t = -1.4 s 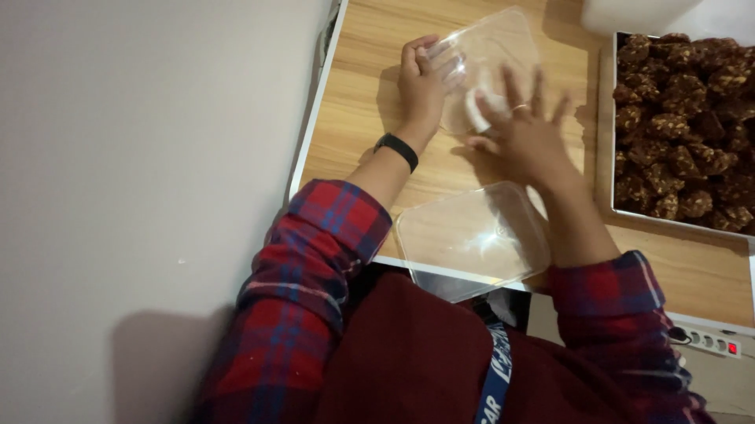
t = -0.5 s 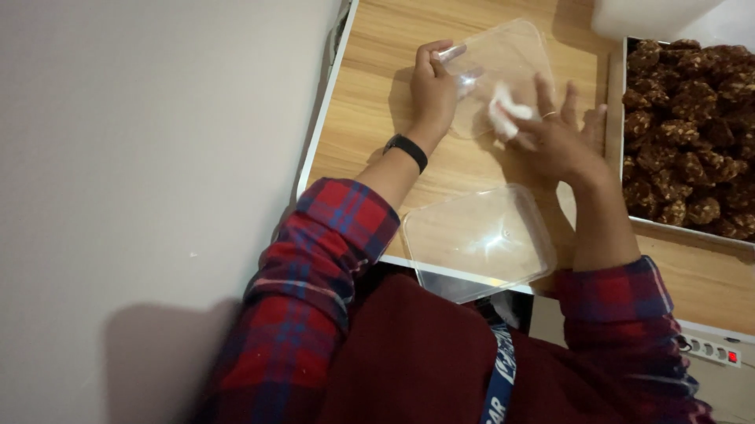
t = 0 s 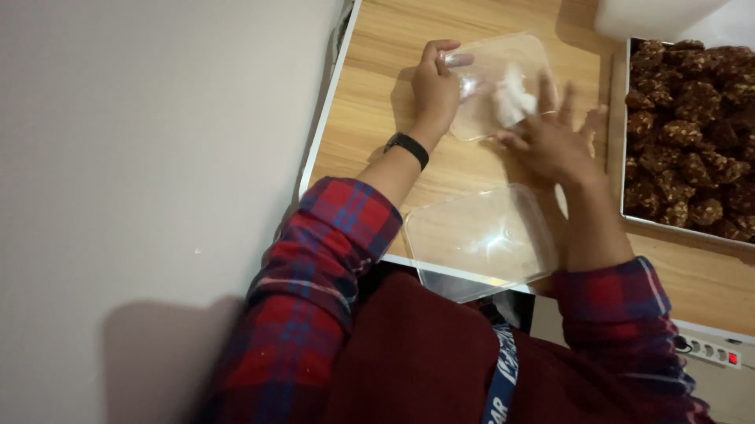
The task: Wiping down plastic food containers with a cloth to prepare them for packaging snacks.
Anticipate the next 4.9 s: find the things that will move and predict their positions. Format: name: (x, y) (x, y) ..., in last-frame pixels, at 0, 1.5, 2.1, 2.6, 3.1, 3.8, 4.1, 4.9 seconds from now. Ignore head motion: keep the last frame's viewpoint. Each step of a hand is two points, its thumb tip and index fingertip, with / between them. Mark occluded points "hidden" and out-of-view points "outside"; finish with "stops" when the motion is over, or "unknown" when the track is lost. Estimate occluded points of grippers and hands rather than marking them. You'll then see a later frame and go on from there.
clear plastic container: (500, 85) (499, 84) (496, 82) (494, 68) (498, 81) stops
white wiping cloth: (513, 98) (466, 122) (511, 106) (519, 106) (547, 88) (508, 130) (452, 150) (543, 115)
left hand: (437, 60)/(459, 50) (437, 56)/(461, 43) (437, 58)/(460, 45) (442, 51)/(459, 35) (436, 50)/(458, 40) (463, 43)/(463, 40) stops
right hand: (492, 136)/(506, 109) (461, 124)/(463, 112) (507, 136)/(499, 118) (522, 127)/(510, 116) (559, 96)/(559, 85) (505, 127)/(506, 123) (459, 142)/(451, 138) (545, 114)/(541, 109)

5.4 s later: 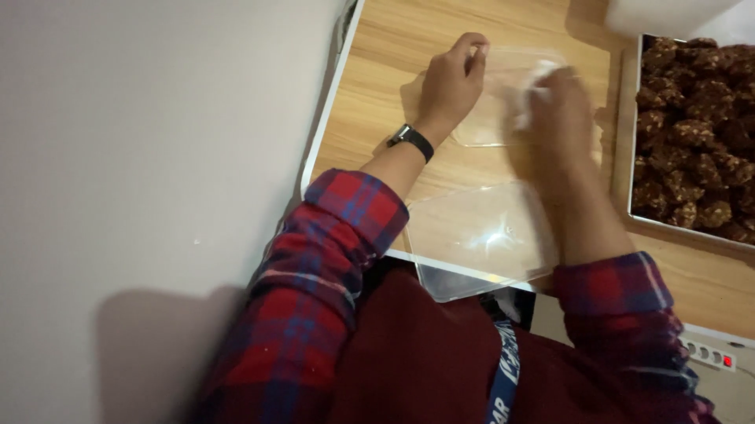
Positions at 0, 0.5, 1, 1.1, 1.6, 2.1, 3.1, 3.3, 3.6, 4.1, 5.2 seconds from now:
clear plastic container: (512, 97) (510, 98) (510, 101) (516, 102) (527, 102) (529, 101) (519, 99) (514, 88) (512, 86) (509, 88) (503, 95)
white wiping cloth: (534, 90) (531, 93) (534, 86) (554, 85) (575, 69) (543, 60) (630, 70) (657, 61) (647, 42) (540, 84) (556, 85)
left hand: (484, 49)/(488, 49) (484, 49)/(489, 50) (488, 51)/(492, 53) (491, 53)/(493, 56) (495, 50)/(498, 53) (498, 52)/(499, 57) (488, 45)/(492, 49) (477, 40)/(482, 41) (474, 38)/(480, 40) (471, 40)/(476, 39) (477, 41)/(475, 45)
right hand: (537, 95)/(534, 97) (542, 97)/(539, 100) (536, 98)/(538, 97) (548, 87)/(554, 91) (575, 80)/(583, 65) (541, 83)/(566, 52) (658, 68)/(652, 57) (663, 85)/(687, 49) (640, 68)/(664, 39) (543, 110)/(539, 99) (553, 99)/(560, 84)

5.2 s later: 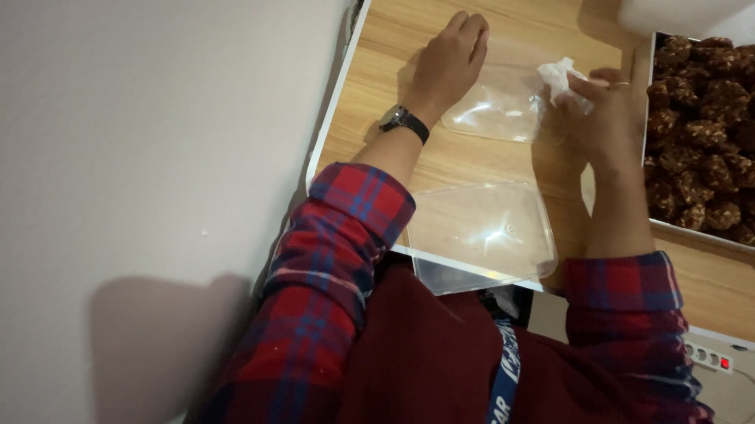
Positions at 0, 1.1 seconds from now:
right hand: (559, 96)/(567, 81) (563, 101)/(559, 94)

